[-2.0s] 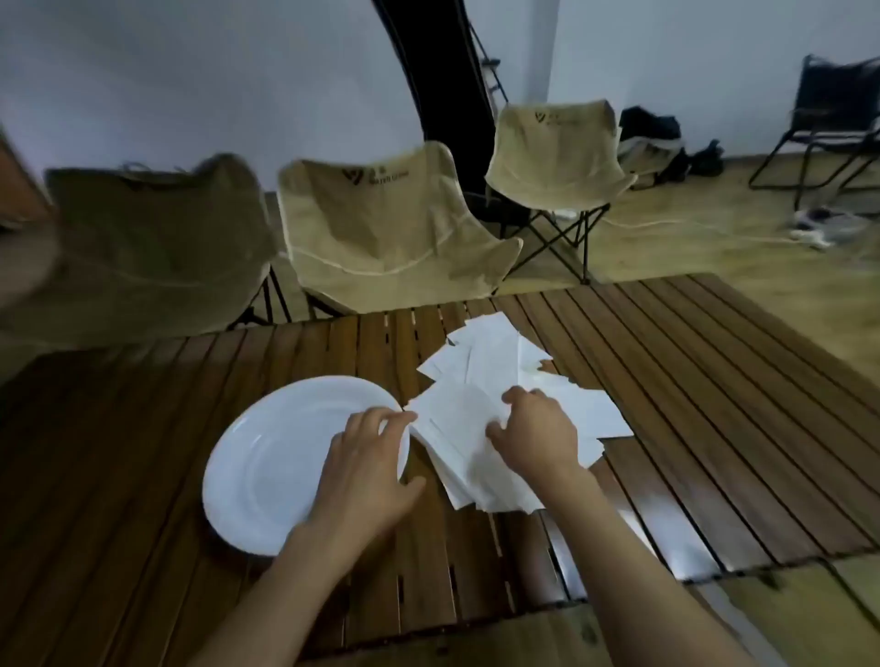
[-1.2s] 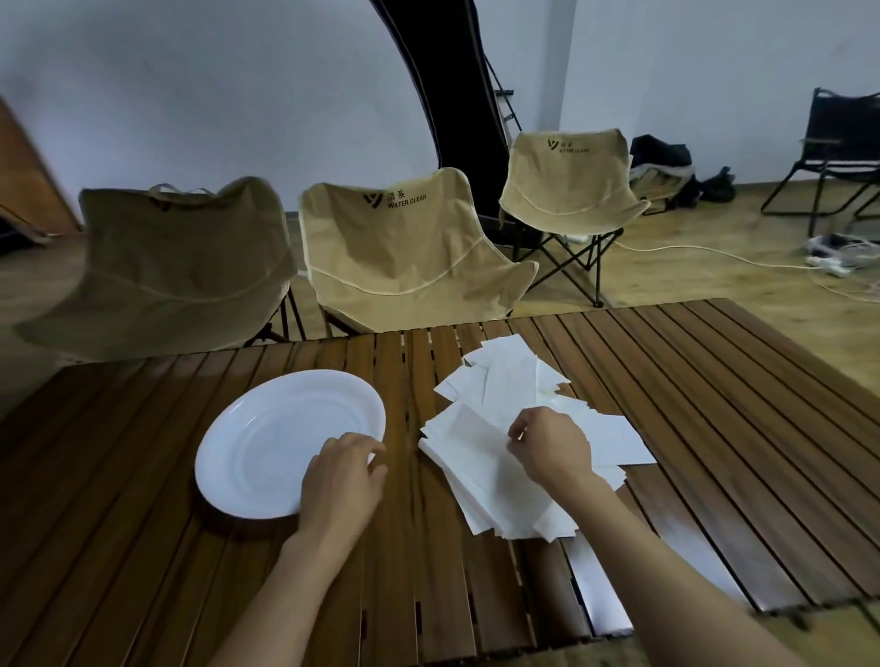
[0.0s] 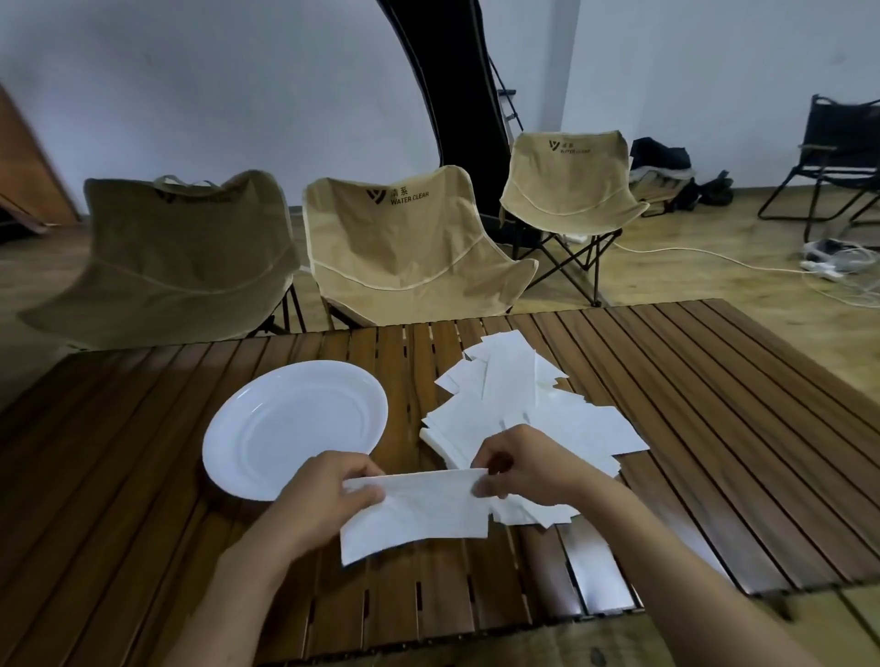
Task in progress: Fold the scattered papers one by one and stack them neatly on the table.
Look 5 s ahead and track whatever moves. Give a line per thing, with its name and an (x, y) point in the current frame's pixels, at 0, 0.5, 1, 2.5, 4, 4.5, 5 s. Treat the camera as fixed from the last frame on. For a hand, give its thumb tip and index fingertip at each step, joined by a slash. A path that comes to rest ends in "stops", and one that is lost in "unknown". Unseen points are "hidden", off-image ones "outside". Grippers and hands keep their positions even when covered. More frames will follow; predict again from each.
white paper napkin: (415, 512) (404, 550) (402, 556) hidden hidden hidden hidden
white paper napkin: (474, 433) (480, 446) (441, 489) (403, 567) stops
white paper napkin: (588, 430) (588, 430) (588, 430) (545, 432) (409, 480) (410, 489) (406, 480)
left hand: (386, 486)/(385, 483) (380, 530)/(381, 503) (436, 486)/(430, 444) (419, 469)/(422, 470) (373, 491)/(366, 472) (372, 488)/(375, 470) (369, 481)/(369, 459)
right hand: (476, 486)/(477, 477) (496, 450)/(499, 447) (465, 454)/(462, 455) (544, 442)/(542, 434) (456, 491)/(455, 462) (445, 483)/(449, 473) (449, 478)/(451, 458)

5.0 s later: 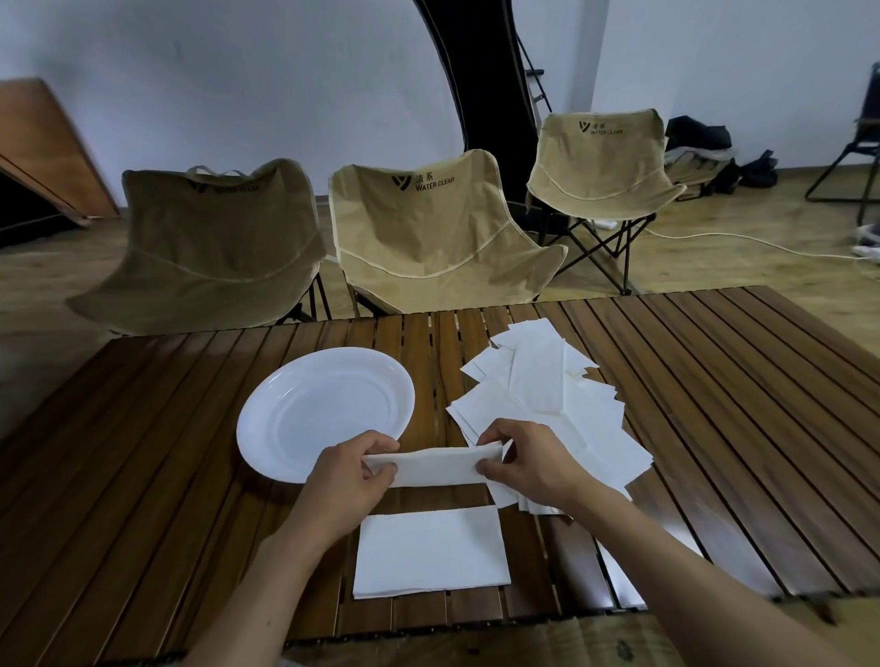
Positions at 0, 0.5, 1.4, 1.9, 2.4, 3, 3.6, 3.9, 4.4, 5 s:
white paper napkin: (435, 466) (426, 477) (430, 553) (430, 553) (430, 553) (430, 553) (430, 553) (430, 553) (430, 553) hidden
white paper napkin: (538, 375) (538, 375) (538, 375) (535, 377) (448, 405) (437, 477) (435, 474) (430, 473) (432, 469) (429, 552)
left hand: (398, 466)/(398, 445) (372, 455)/(371, 434) (420, 487)/(412, 468) (431, 478)/(422, 459) (432, 460)/(409, 371) (407, 483)/(406, 462) (404, 479)/(403, 461) (400, 487)/(398, 464) (399, 473)/(396, 460) (384, 545)/(373, 520)
right hand: (478, 465)/(479, 446) (482, 454)/(487, 445) (539, 435)/(551, 435) (554, 397)/(571, 391) (479, 445)/(475, 430) (485, 479)/(488, 456) (477, 459)/(483, 448) (475, 463)/(481, 448) (474, 451)/(476, 441) (471, 534)/(481, 503)

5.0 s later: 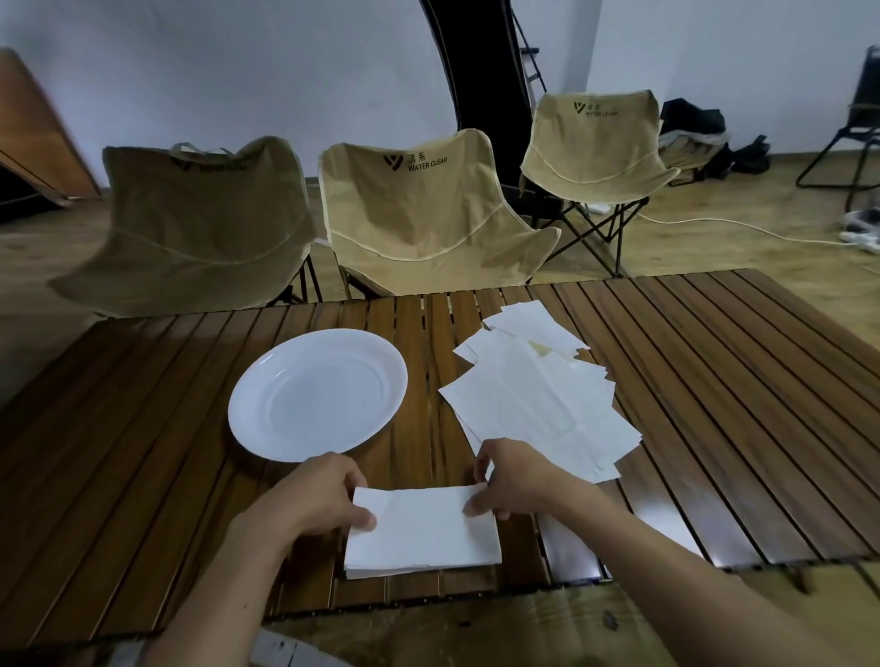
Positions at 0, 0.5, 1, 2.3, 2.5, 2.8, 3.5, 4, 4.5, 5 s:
white paper napkin: (529, 385) (529, 385) (525, 376) (423, 451) (424, 440) (431, 449) (434, 439) (430, 445) (415, 457) (419, 533)
left hand: (377, 520)/(367, 497) (408, 468)/(403, 456) (409, 462)/(403, 448) (388, 466)/(385, 450) (386, 448)/(381, 438) (378, 476)/(379, 455) (371, 446)/(375, 429) (384, 478)/(384, 431) (353, 425)/(362, 415) (380, 512)/(381, 474)
right hand: (463, 509)/(474, 480) (521, 413)/(571, 397) (532, 397)/(540, 390) (476, 453)/(479, 435) (475, 443)/(477, 423) (484, 443)/(489, 428) (481, 435)/(487, 414) (479, 433)/(484, 417) (469, 438)/(478, 431) (468, 508)/(479, 471)

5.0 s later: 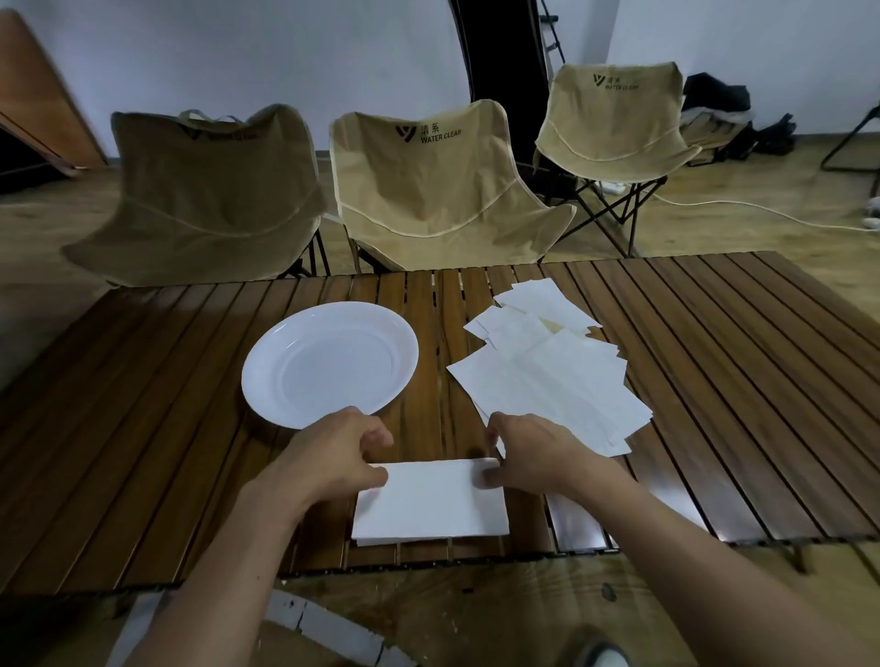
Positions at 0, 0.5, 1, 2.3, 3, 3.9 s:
white paper napkin: (569, 386) (569, 386) (480, 377) (450, 403) (445, 415) (447, 419)
left hand: (391, 479)/(393, 443) (443, 528)/(455, 467) (436, 416)/(397, 346) (406, 413)/(389, 373) (403, 412)/(402, 391) (407, 411)/(407, 397)
right hand: (477, 478)/(489, 443) (527, 399)/(565, 371) (522, 386)/(511, 376) (497, 400)/(494, 389) (492, 401)/(493, 387) (493, 407)/(490, 396)

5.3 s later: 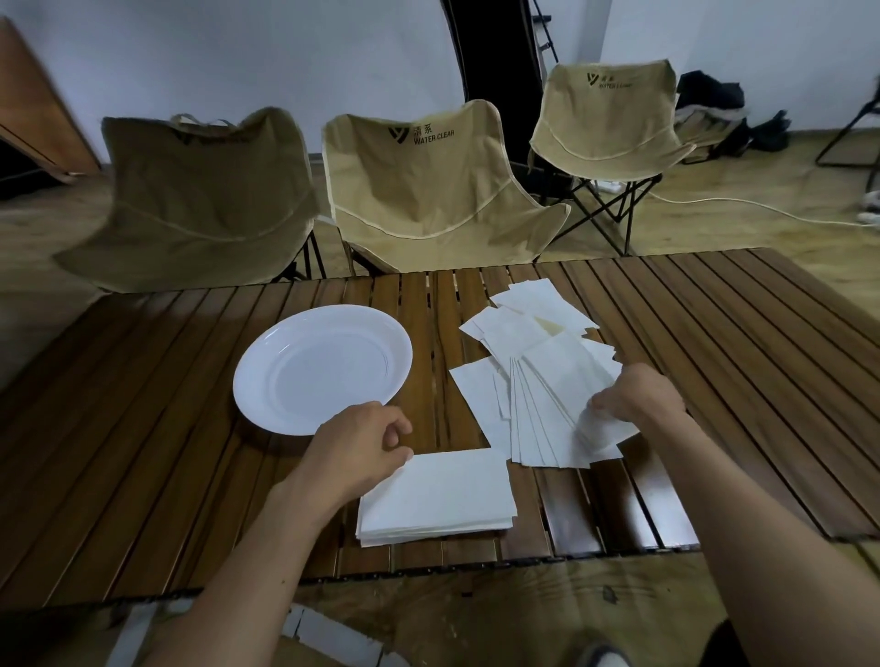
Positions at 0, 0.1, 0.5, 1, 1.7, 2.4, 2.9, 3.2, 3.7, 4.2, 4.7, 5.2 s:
white paper napkin: (577, 385) (578, 384) (505, 370) (429, 479) (444, 495) (444, 495) (444, 495) (444, 495) (444, 495) (444, 495) (444, 495) hidden
white paper napkin: (543, 419) (543, 419) (543, 419) (543, 419) (565, 400) (558, 412) (548, 402) (488, 385) (461, 418) (460, 418) (456, 406) (437, 495)
left hand: (414, 446)/(409, 426) (413, 444)/(409, 426) (433, 422)/(401, 334) (385, 475)/(385, 460) (427, 479)/(432, 463) (502, 418)/(510, 406) (503, 430)/(520, 412) (460, 396)/(441, 315) (421, 427)/(416, 412) (422, 423)/(420, 404) (413, 405)/(412, 392) (381, 470)/(389, 453)
right hand: (596, 406)/(621, 399) (596, 404)/(620, 401) (531, 385)/(537, 374) (480, 445)/(483, 427) (585, 402)/(620, 409) (562, 429)/(597, 416) (554, 414)/(569, 409) (515, 392)/(504, 373) (505, 418)/(512, 396) (505, 419)/(512, 394) (503, 393)/(505, 385) (481, 472)/(490, 451)

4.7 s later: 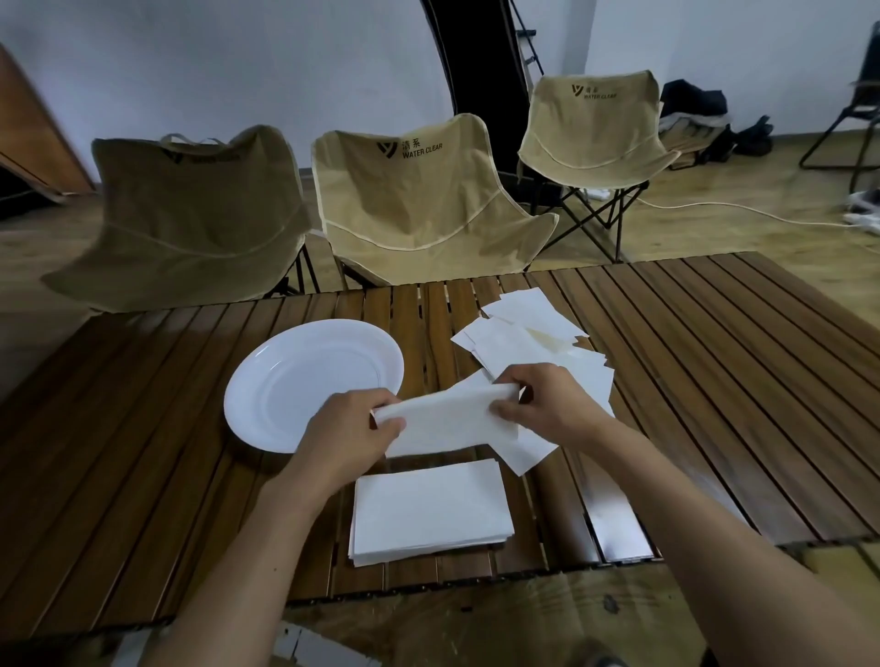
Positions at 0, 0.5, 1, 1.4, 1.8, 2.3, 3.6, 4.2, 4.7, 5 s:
white paper napkin: (445, 419) (429, 509) stops
white paper napkin: (512, 351) (512, 351) (521, 367) (519, 364) (442, 415) (438, 434) (423, 438) (461, 417) (440, 422) (435, 424)
left hand: (403, 419)/(403, 406) (374, 485)/(381, 468) (418, 444)/(419, 431) (415, 432)/(414, 405) (424, 429)/(391, 357) (406, 440)/(401, 424) (387, 428)/(384, 428) (469, 453)/(450, 392) (405, 436)/(401, 415) (408, 440)/(410, 403)
right hand: (494, 404)/(495, 395) (474, 484)/(483, 463) (538, 391)/(578, 390) (536, 389)/(550, 377) (498, 424)/(492, 412) (494, 436)/(502, 420) (484, 413)/(481, 400) (487, 398)/(499, 398) (481, 425)/(494, 392) (478, 424)/(487, 403)

